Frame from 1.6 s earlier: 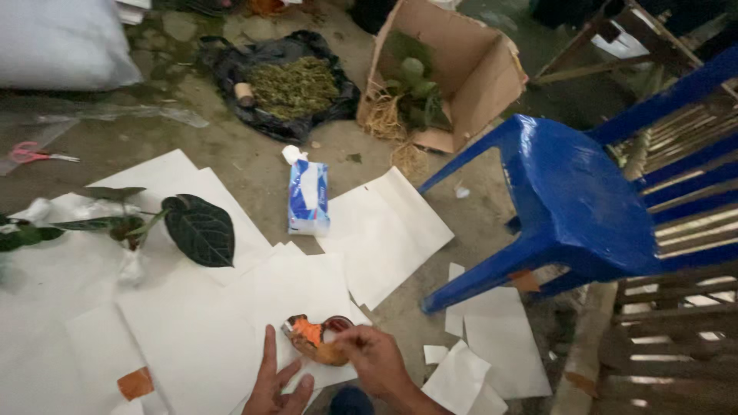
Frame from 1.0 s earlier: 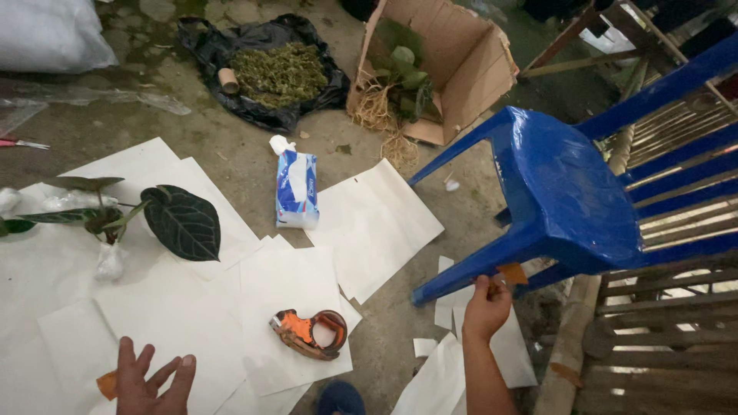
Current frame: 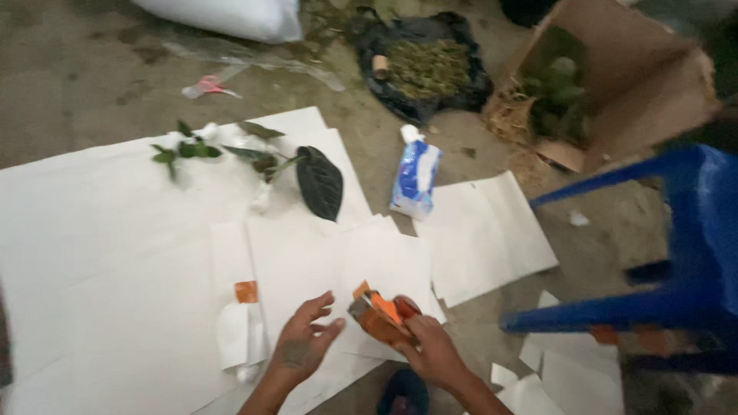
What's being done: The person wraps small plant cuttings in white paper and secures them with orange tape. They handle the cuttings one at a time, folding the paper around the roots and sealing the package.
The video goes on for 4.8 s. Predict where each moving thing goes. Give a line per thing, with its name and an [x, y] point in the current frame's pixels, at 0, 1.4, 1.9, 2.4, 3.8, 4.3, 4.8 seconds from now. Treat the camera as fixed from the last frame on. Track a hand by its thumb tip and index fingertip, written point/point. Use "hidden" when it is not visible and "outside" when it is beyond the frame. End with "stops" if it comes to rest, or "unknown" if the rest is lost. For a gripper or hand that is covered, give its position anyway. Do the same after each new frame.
orange tape dispenser: [384, 318] [391, 309] [385, 306] [385, 306] [380, 344] [392, 366] [388, 312]
piece of orange tape: hidden [348, 316] [416, 331] [701, 333] [687, 326] stops
piece of orange tape: hidden hidden hidden hidden hidden [325, 341] [357, 332]
left hand: [340, 321]/[333, 291] [335, 304]/[343, 303] [370, 341]/[371, 323] [256, 279]/[231, 263] [338, 316]/[330, 292] [326, 314]/[327, 323] [351, 321]/[357, 324]
right hand: [396, 343]/[403, 323] [385, 335]/[399, 317] [415, 337]/[412, 335] [698, 331]/[704, 343] [400, 371]/[395, 340] [409, 390]/[419, 371] [386, 346]/[395, 335]

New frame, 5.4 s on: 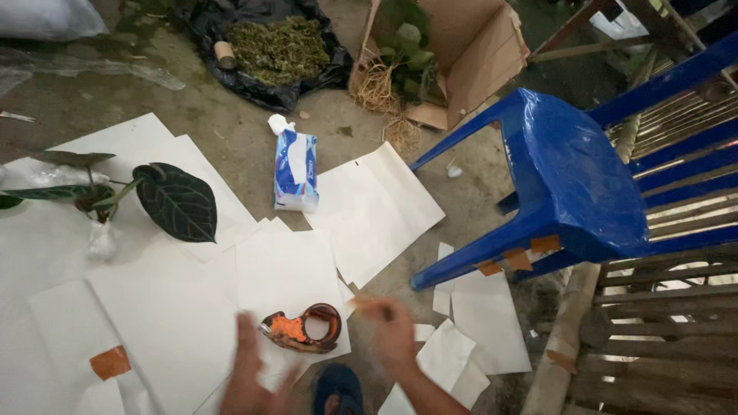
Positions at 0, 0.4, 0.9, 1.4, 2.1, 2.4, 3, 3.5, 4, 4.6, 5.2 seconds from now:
orange tape dispenser: [301, 330] [301, 330] [301, 330] [299, 325] [313, 366] [304, 351] [304, 325] stops
white paper plant package: [83, 352] [83, 352] [83, 352] [83, 352] [83, 352] [83, 352] [83, 352] [83, 352] [83, 352] [83, 352] outside
piece of orange tape: [367, 305] [469, 279] [467, 281] [467, 281] [467, 281] [467, 281] [467, 281] [467, 281] [467, 281] hidden hidden
piece of orange tape: hidden hidden hidden hidden [252, 350] [267, 349] [291, 346] [442, 299] [442, 285] hidden hidden
left hand: [296, 362]/[248, 316] [204, 341]/[141, 317] [215, 348]/[173, 322] [255, 356]/[233, 332] [231, 343]/[241, 342] [261, 382]/[266, 366] [278, 357]/[284, 349] [209, 342]/[150, 321] [211, 346]/[155, 325] outside outside
right hand: [371, 312]/[370, 310] [473, 280]/[477, 286] [454, 279]/[481, 292] [313, 350]/[315, 323] [347, 383]/[348, 355] [320, 360]/[336, 358] [291, 359]/[287, 349] [442, 299]/[446, 302] [439, 279]/[459, 287] [332, 330]/[338, 322] [187, 414]/outside

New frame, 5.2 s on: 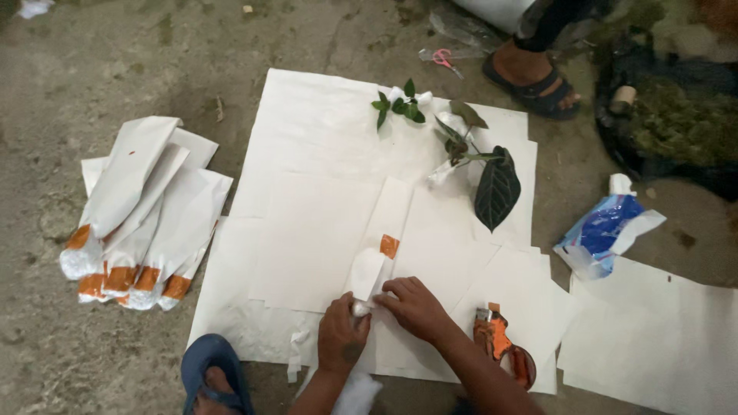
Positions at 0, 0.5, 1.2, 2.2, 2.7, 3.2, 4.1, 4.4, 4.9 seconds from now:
white paper plant package: [379, 246] [382, 238] [388, 240] [388, 234] [387, 235] [392, 234] [385, 234] [387, 227] [382, 217]
left hand: [368, 316]/[351, 294] [361, 309]/[357, 285] [367, 312]/[354, 288] [361, 302]/[361, 292] [361, 306]/[359, 293] [368, 300]/[362, 294] [360, 286]/[332, 277] [361, 285]/[335, 278] [358, 286]/[349, 281]
right hand: [392, 307]/[378, 298] [382, 310]/[372, 300] [374, 313]/[369, 294] [377, 309]/[371, 293] [385, 302]/[373, 293] [371, 288]/[369, 285] [387, 271]/[390, 260] [361, 276]/[346, 271] [358, 271]/[361, 273]

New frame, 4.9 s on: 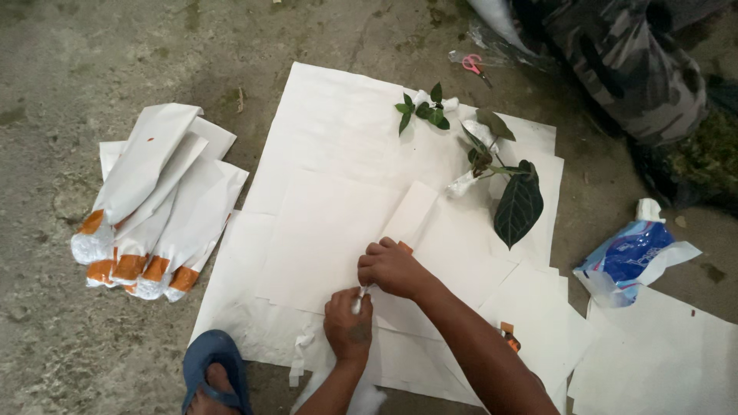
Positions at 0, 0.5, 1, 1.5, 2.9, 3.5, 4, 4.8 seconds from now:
white paper plant package: [400, 233] [404, 231] [403, 247] [390, 271] [445, 268] [491, 275] [513, 284] [492, 271]
piece of orange tape: hidden hidden hidden outside [478, 365] [447, 347] [451, 345] [465, 347]
left hand: [367, 298]/[358, 292] [370, 303]/[370, 296] [374, 299]/[370, 296] [370, 318]/[355, 306] [437, 331]/[436, 329] [460, 353]/[460, 334] [462, 360]/[460, 339] [459, 330]/[470, 340]
right hand: [369, 283]/[371, 286] [377, 266]/[378, 269] [406, 272]/[409, 266] outside [491, 378]/[492, 372] [460, 350]/[461, 352] [459, 342]/[466, 350] [481, 336]/[479, 330]

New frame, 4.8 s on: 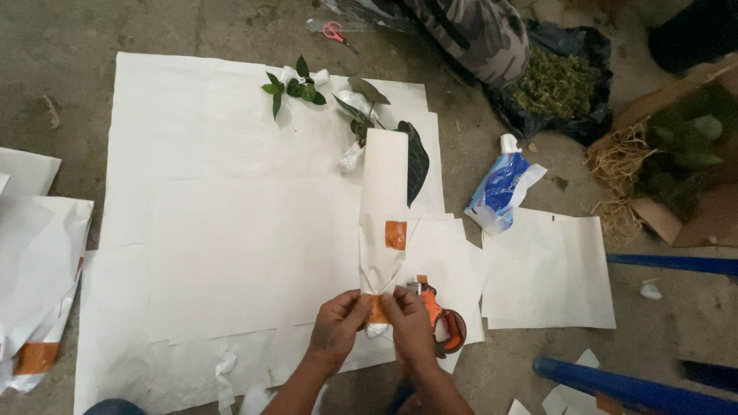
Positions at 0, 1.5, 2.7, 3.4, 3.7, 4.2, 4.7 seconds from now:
white paper plant package: [383, 231] [323, 269] [386, 369] [382, 324] [381, 336] [394, 361] [398, 344]
piece of orange tape: [376, 309] hidden [352, 319] hidden hidden hidden hidden
left hand: [366, 296]/[378, 300] [341, 280]/[333, 266] [388, 371]/[395, 345] [383, 343]/[365, 300] [361, 343]/[372, 308] [370, 369]/[381, 346] [373, 348]/[388, 332]
right hand: [387, 294]/[384, 288] [341, 335]/[357, 305] [405, 378]/[409, 345] [376, 381]/[382, 352] [396, 367]/[421, 317] [395, 378]/[400, 346] [402, 356]/[401, 329]

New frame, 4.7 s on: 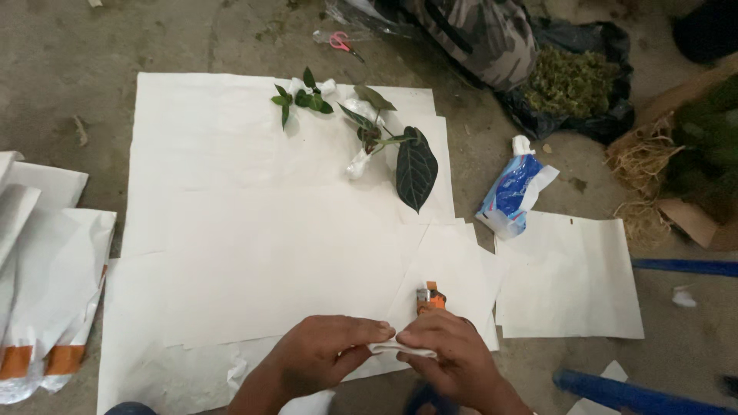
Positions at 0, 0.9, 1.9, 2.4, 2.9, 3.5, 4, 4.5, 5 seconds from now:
white paper plant package: [398, 348] [379, 294] [381, 285] [385, 278] [331, 256] [341, 269] [380, 275] stops
piece of orange tape: hidden hidden hidden outside outside outside [377, 299] [377, 287] [391, 276]
piece of orange tape: hidden [359, 316] [370, 311] [383, 302] [348, 297] [356, 305] hidden hidden hidden
left hand: [372, 352]/[387, 336] [376, 290]/[380, 277] [367, 267]/[371, 259] [363, 272]/[371, 257] [309, 230]/[311, 224] [325, 241]/[324, 235] [370, 270]/[378, 256] [364, 289]/[377, 269] [374, 287]/[377, 275]
right hand: [403, 361]/[400, 334] [420, 297]/[400, 295] [408, 268]/[404, 262] [431, 271]/[432, 256] outside outside [390, 301]/[392, 296] [384, 285]/[387, 283] [384, 280]/[413, 262]

